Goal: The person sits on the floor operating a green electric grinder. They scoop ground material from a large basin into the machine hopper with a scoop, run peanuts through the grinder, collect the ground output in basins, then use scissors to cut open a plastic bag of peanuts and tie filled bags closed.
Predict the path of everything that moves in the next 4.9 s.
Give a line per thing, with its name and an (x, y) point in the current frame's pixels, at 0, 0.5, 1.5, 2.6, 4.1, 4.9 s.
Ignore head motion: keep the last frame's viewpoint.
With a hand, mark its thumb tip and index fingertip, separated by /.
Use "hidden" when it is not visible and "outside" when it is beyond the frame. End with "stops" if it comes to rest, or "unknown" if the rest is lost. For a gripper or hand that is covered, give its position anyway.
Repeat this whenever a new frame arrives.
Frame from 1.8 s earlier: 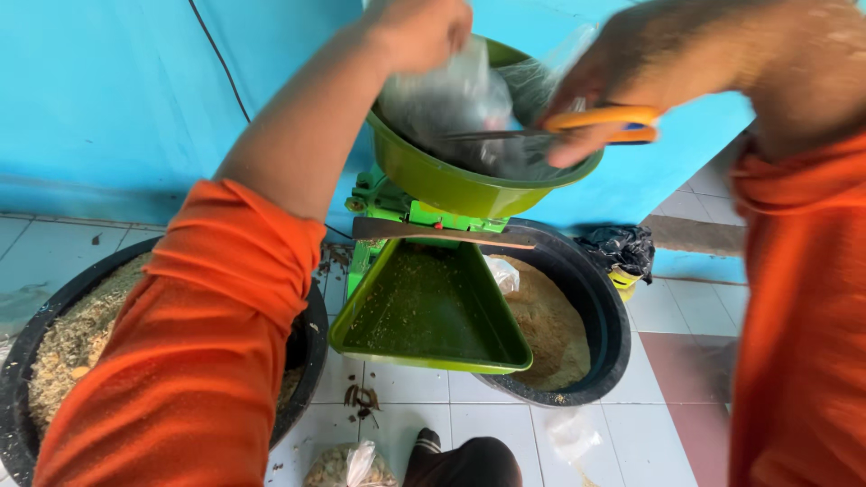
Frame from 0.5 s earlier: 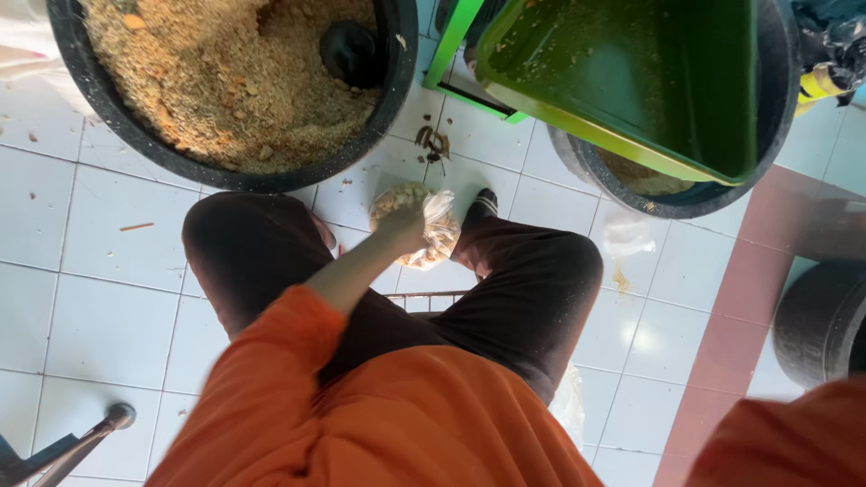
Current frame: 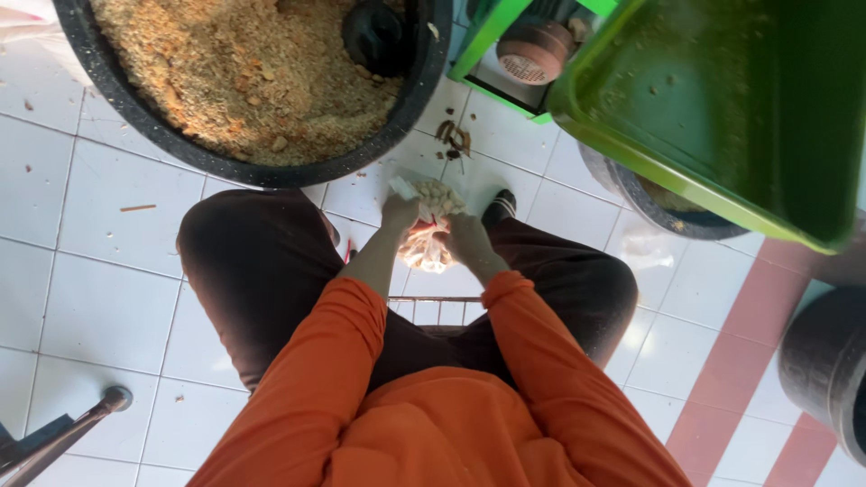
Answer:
left hand: (425, 188)/(420, 187) (431, 217)/(428, 206) (427, 203)/(438, 196) (430, 194)/(431, 185) (423, 211)/(422, 206) (423, 228)/(421, 216)
right hand: (419, 226)/(425, 214) (423, 204)/(424, 207) (408, 227)/(417, 226) (454, 241)/(454, 233) (425, 221)/(422, 220) (418, 228)/(420, 225)

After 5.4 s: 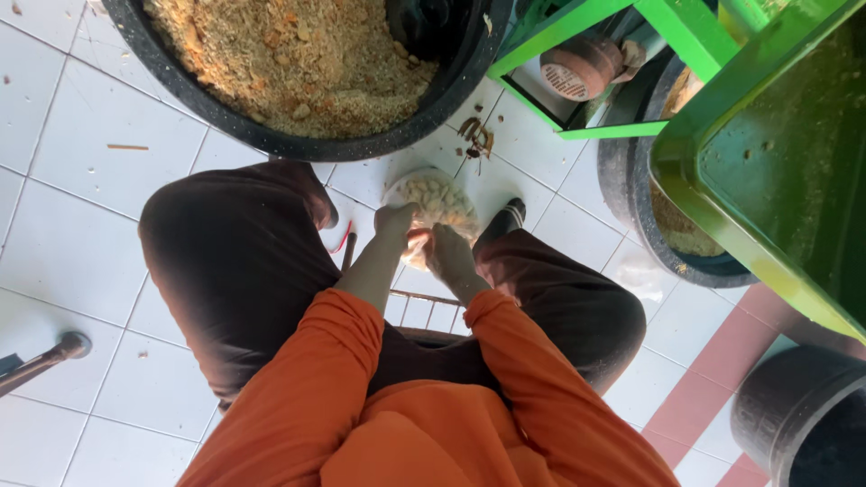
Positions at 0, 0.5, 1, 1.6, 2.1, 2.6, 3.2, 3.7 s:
clear plastic bag of peanuts: (430, 214) (420, 222) (431, 245) (379, 136) (404, 113) (415, 111) (430, 123) (449, 152)
left hand: (426, 198)/(420, 200) (487, 215)/(462, 210) (432, 221)/(423, 160) (315, 102)/(371, 127) (366, 77)/(397, 111) (351, 58)/(397, 67) (393, 93)/(408, 85) (400, 140)/(400, 121)
right hand: (424, 225)/(431, 218) (423, 237)/(421, 224) (467, 217)/(460, 244) outside (424, 63)/(423, 70) (415, 23)/(437, 42) (486, 108)/(478, 111) (511, 187)/(503, 183)

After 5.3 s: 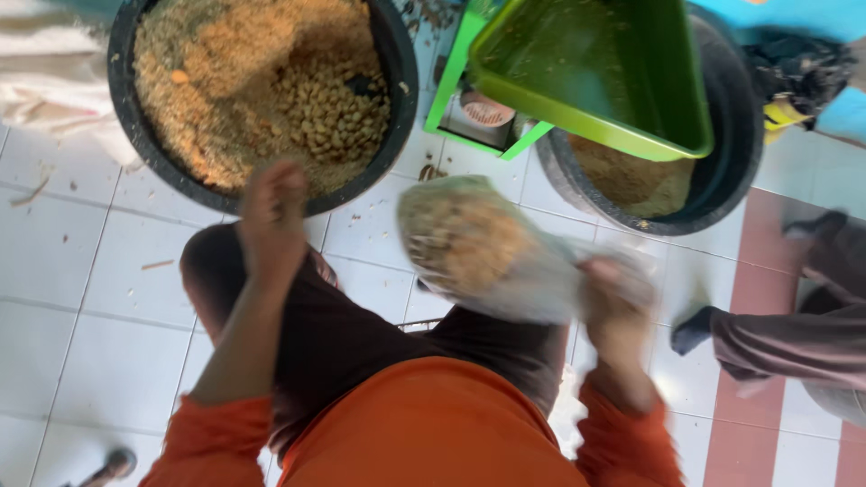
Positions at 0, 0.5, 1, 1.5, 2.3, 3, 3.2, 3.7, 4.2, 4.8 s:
clear plastic bag of peanuts: (494, 252) (696, 380) (579, 328) hidden hidden hidden hidden hidden hidden hidden
black and maroon scoop bowl: (360, 85) (360, 85) (360, 85) (360, 85) (373, 92) (364, 92) (363, 90) (367, 94) (357, 105) (312, 119)
left hand: (300, 182)/(296, 168) (248, 201)/(250, 193) (295, 151)/(292, 147) (290, 152)/(279, 151) (308, 153)/(296, 151) (319, 143)/(307, 144) (319, 143)/(307, 143) (319, 142)/(308, 142) (302, 145)/(293, 141) (268, 135)/(245, 115)
right hand: (592, 275)/(586, 264) (813, 337)/(808, 356) (637, 304)/(647, 309) (362, 124)/(371, 134) (367, 99)/(367, 98) (348, 95)/(359, 90) (349, 94)/(354, 92) (359, 84)/(389, 60) (356, 113)/(361, 62) (308, 116)/(320, 85)

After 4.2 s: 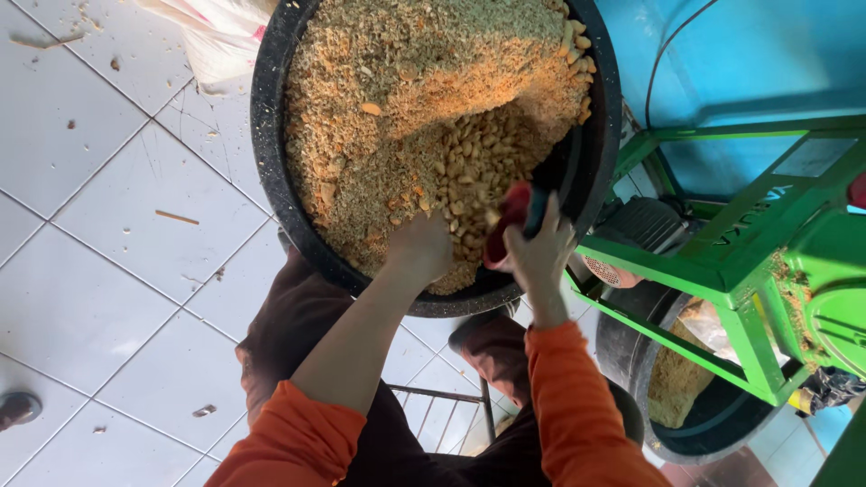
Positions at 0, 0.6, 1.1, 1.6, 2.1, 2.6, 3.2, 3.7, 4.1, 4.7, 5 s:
black and maroon scoop bowl: (516, 225) (459, 199) (455, 201) (469, 208) (525, 232) (620, 361) outside outside outside outside (587, 346)
left hand: (443, 246)/(431, 223) (409, 199)/(397, 158) (401, 163)/(406, 158) (410, 184)/(406, 181) (223, 262)/(177, 240) (657, 384)/(632, 254) outside (842, 449)/(861, 418) (856, 473)/outside (619, 314)/(646, 266) (417, 203)/(421, 204)
right hand: (508, 229)/(552, 190) (459, 200)/(488, 168) (457, 211)/(474, 173) (484, 229)/(501, 188) (530, 262)/(550, 216) (631, 378)/(632, 322) outside outside outside outside (555, 320)/(599, 291)

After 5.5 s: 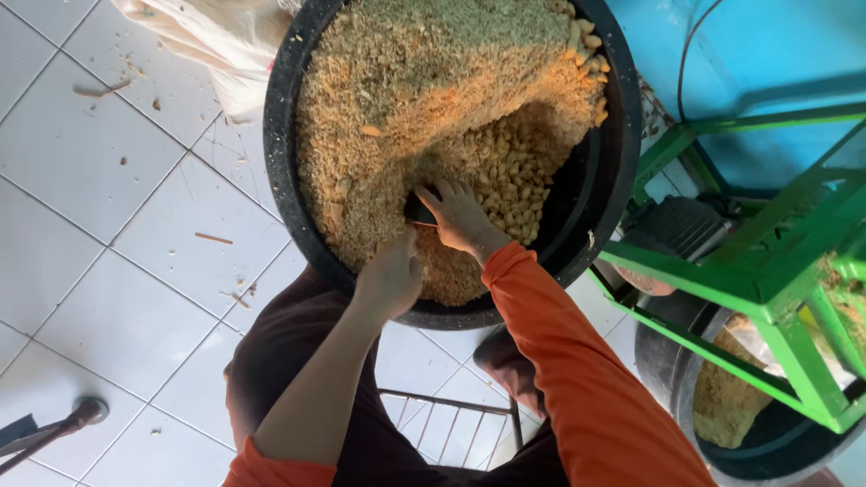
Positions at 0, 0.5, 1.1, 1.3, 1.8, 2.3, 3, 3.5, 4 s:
black and maroon scoop bowl: (425, 207) (466, 224) (460, 224) (464, 224) (488, 237) (546, 306) outside outside outside
left hand: (416, 255)/(410, 223) (437, 260)/(431, 230) (427, 243)/(419, 222) (428, 245)/(422, 228) (447, 223)/(434, 198) (539, 298)/(526, 232) outside outside outside
right hand: (437, 220)/(410, 182) (475, 214)/(479, 189) (411, 321)/(398, 291) (460, 253)/(491, 215) (512, 238)/(521, 209) (612, 332)/(599, 274) outside outside outside

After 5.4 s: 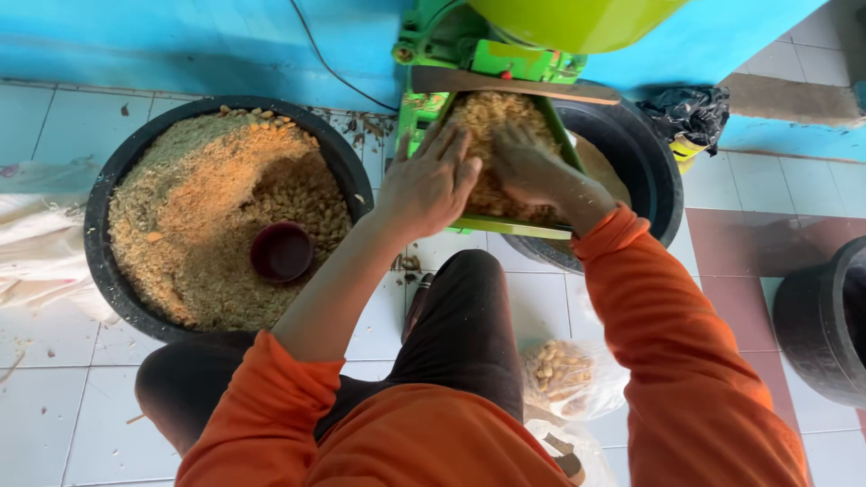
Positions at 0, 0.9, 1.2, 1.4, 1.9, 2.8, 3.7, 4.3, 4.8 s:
wooden spatula: (511, 87) (511, 87) (503, 87) (581, 84) (606, 153) (592, 134) (620, 136) (620, 145) (598, 140)
left hand: (472, 164)/(461, 127) (455, 177)/(446, 141) (454, 177)/(445, 137) (450, 178)/(442, 136) (468, 143)/(460, 113) (472, 160)/(466, 131) (536, 198)/(531, 202) (503, 154)/(507, 159) (405, 57)/(402, 59)
right hand: (493, 172)/(486, 146) (605, 69)/(630, 67) (601, 70)/(596, 72) (678, 78)/(687, 77) (627, 169)/(665, 175) (612, 142)/(648, 149) (643, 138)/(677, 145) (629, 153)/(665, 156) (599, 151)/(637, 152)

